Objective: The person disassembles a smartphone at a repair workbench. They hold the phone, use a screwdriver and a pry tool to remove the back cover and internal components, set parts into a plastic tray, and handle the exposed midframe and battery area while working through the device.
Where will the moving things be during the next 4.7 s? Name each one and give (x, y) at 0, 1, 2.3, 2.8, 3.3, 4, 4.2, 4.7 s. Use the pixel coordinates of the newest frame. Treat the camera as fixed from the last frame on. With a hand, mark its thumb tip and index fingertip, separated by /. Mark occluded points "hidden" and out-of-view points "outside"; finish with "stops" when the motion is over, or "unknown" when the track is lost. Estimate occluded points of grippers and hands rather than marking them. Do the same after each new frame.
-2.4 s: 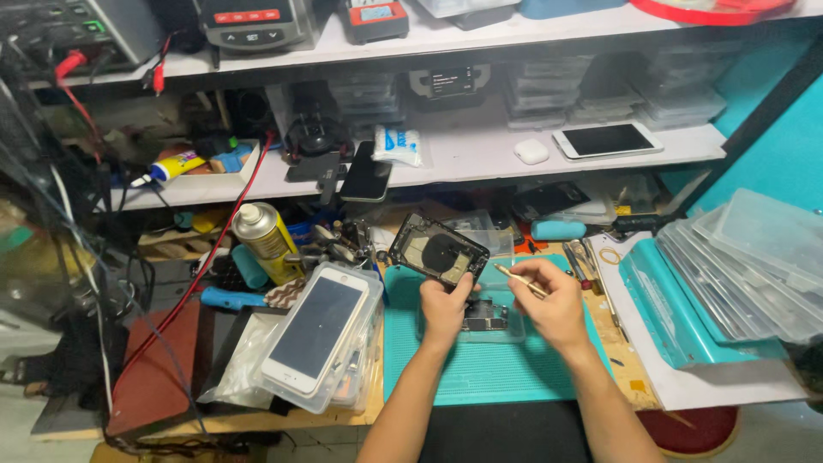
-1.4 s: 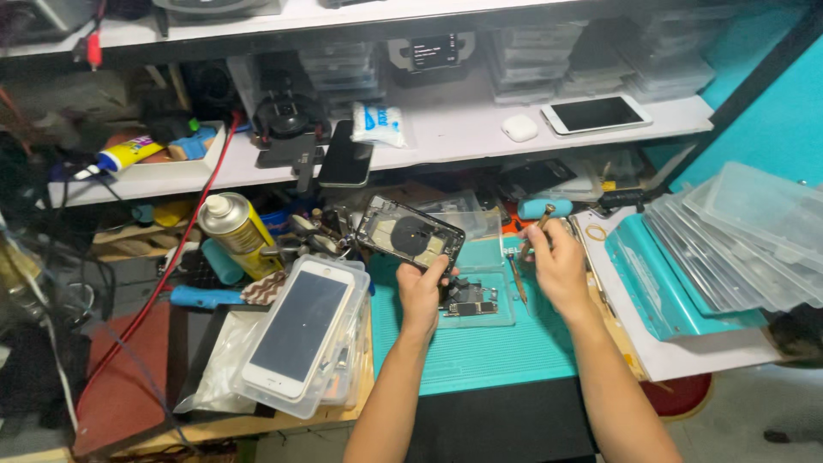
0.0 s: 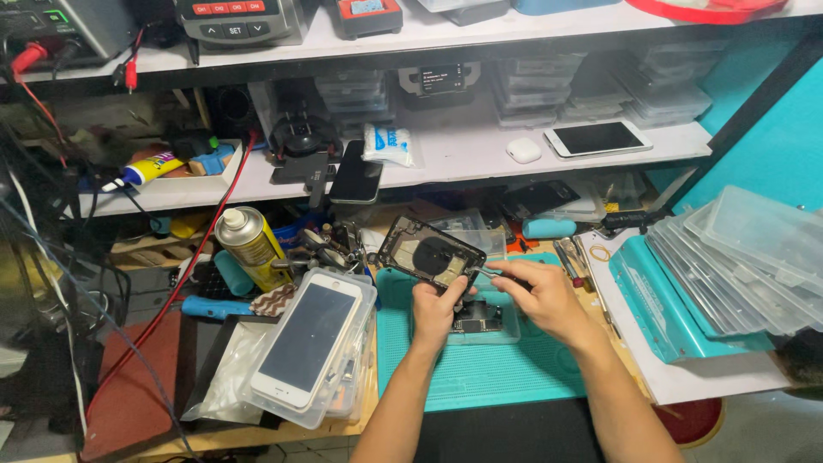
opened smartphone housing: (432, 255) (439, 253) (432, 252) (428, 256) (428, 257) (425, 261) stops
metal tweezers: (507, 275) (512, 277) (512, 274) (494, 280) (486, 281) (542, 287) (517, 309) (528, 266)
left hand: (464, 278)/(470, 276) (467, 281)/(472, 281) (467, 272)/(476, 270) (460, 271)/(471, 263) (456, 269)/(464, 256) (443, 266)/(452, 265) (435, 267)/(448, 267) (443, 273)/(458, 275)
right hand: (499, 283)/(493, 265) (503, 277)/(502, 268) (506, 278)/(506, 264) (491, 285)/(495, 277) (483, 287)/(484, 283) (544, 291)/(545, 296) (514, 317)/(518, 313) (515, 267)/(508, 262)

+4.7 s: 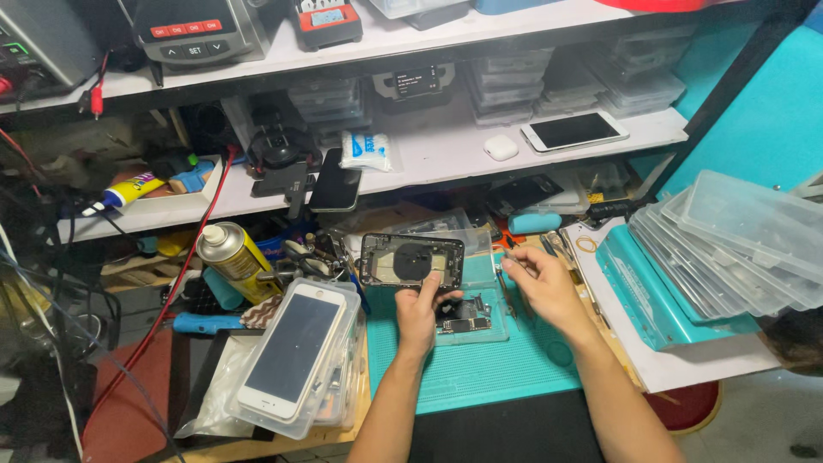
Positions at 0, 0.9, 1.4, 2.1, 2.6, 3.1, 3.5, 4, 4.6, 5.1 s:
opened smartphone housing: (411, 261) (429, 239) (428, 224) (461, 229) (464, 230) (469, 232) (472, 236) (467, 236) (460, 236) (455, 234)
brass precision screwdriver: (519, 283) (516, 278) (525, 256) (473, 255) (473, 257) (475, 249) (474, 249) (479, 245) (472, 241) (469, 238)
left hand: (435, 273)/(450, 275) (446, 270)/(448, 261) (443, 256)/(448, 250) (445, 260)/(460, 248) (448, 262)/(461, 250) (451, 263)/(465, 251) (451, 261)/(472, 254) (446, 257)/(466, 250) (442, 258)/(461, 247) (437, 258)/(455, 246)
right hand: (505, 263)/(499, 259) (515, 288)/(528, 286) (524, 252)/(518, 260) (482, 264)/(486, 227) (485, 262)/(489, 220) (485, 258)/(487, 215) (474, 254)/(477, 221) (477, 248)/(476, 223) (468, 249)/(465, 217) (463, 249)/(466, 215)

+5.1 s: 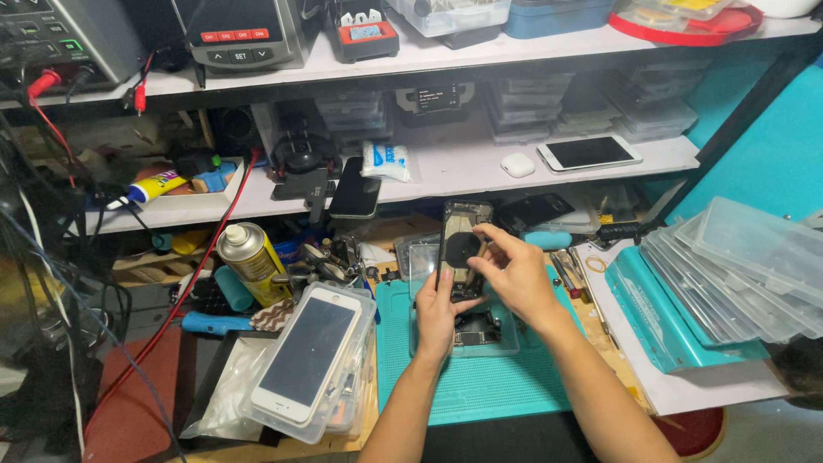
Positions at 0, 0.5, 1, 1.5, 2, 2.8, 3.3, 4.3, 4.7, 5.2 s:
opened smartphone housing: (464, 248) (463, 249) (462, 249) (459, 249) (456, 250) (448, 247) (405, 272) (453, 251) (473, 255) (475, 253)
brass precision screwdriver: (481, 252) (479, 251) (478, 251) (475, 256) (490, 251) (499, 269) (511, 277) (488, 267) (473, 275) (473, 273)
left hand: (446, 270)/(463, 260) (445, 270)/(462, 261) (444, 271)/(462, 263) (442, 272)/(459, 265) (442, 272)/(458, 269) (435, 271)/(452, 269) (412, 289)/(408, 277) (449, 276)/(452, 267) (459, 280)/(465, 264) (460, 280)/(466, 264)
right hand: (473, 263)/(477, 229) (473, 261)/(475, 228) (468, 264)/(473, 227) (467, 276)/(473, 225) (480, 271)/(503, 210) (485, 278)/(488, 267) (500, 282)/(504, 277) (485, 281)/(490, 252) (477, 284)/(479, 242) (477, 282)/(478, 238)

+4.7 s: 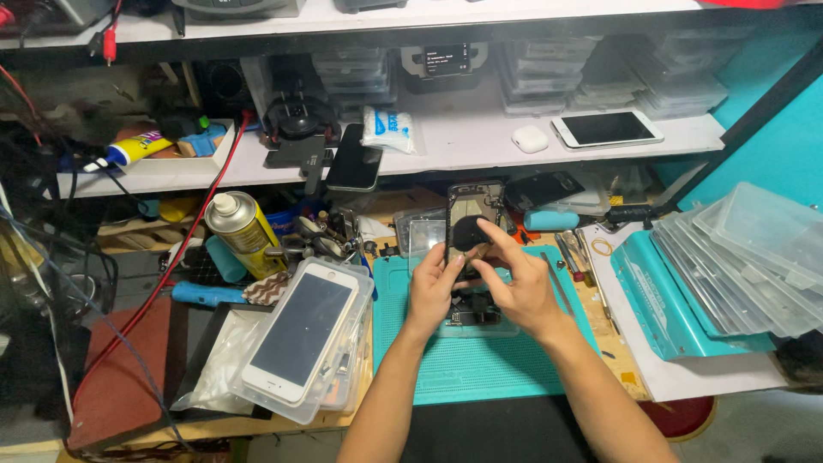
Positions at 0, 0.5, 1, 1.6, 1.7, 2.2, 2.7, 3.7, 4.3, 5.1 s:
opened smartphone housing: (475, 231) (476, 229) (477, 236) (471, 235) (468, 232) (460, 228) stops
brass precision screwdriver: (475, 253) (475, 252) (469, 240) (471, 239) (472, 237) (466, 233) (464, 232) (463, 235) (466, 233) (473, 236)
right hand: (478, 263)/(483, 220) (478, 261)/(482, 215) (467, 251)/(470, 220) (464, 253)/(470, 220) (467, 247)/(467, 218) (461, 244)/(462, 213) (454, 252)/(458, 212) (460, 249)/(456, 210) (460, 249)/(459, 207) (464, 257)/(465, 205)

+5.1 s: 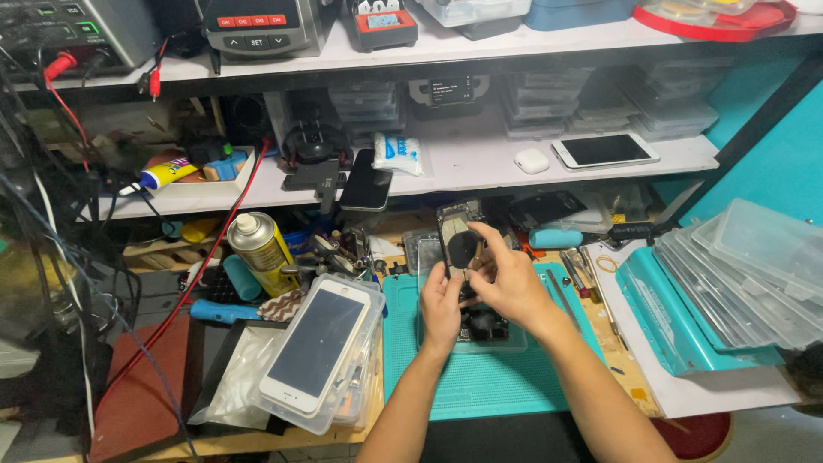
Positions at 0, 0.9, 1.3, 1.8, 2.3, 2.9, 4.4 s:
brass precision screwdriver: (480, 255) (531, 257) (515, 270) (527, 267) (506, 277) (538, 264) (532, 315)
flat metal pry tool: (563, 298) (563, 298) (563, 298) hidden hidden hidden (558, 278)
right hand: (472, 276)/(471, 225) (521, 265)/(518, 259) (506, 280)/(506, 282) (522, 272)/(512, 273) (503, 285)/(504, 286) (542, 277)/(547, 275) (554, 295)/(558, 275)

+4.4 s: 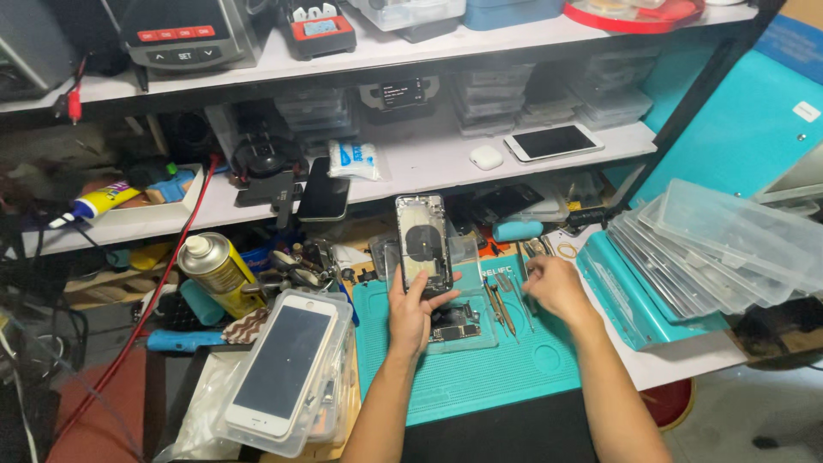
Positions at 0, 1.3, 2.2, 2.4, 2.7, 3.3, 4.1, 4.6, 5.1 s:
opened smartphone housing: (423, 243) (455, 251) (459, 252) (457, 253) (455, 254) (445, 248) (445, 250) (438, 248) (437, 248)
flat metal pry tool: (525, 268) (497, 242) (496, 244) (495, 243) (495, 246) (490, 255) (490, 250) (482, 253) (481, 257)
left hand: (422, 271)/(424, 251) (437, 278)/(449, 259) (444, 277)/(454, 262) (443, 278)/(452, 263) (441, 277)/(449, 261) (438, 273)/(444, 257) (437, 275)/(443, 257) (426, 271)/(438, 253) (406, 267)/(440, 257)
right hand: (523, 284)/(525, 264) (494, 248)/(496, 235) (492, 249)/(495, 241) (491, 248)/(493, 241) (488, 252)/(490, 247) (491, 261)/(491, 255) (483, 255)/(484, 248) (471, 258)/(473, 252) (470, 260)/(471, 254)

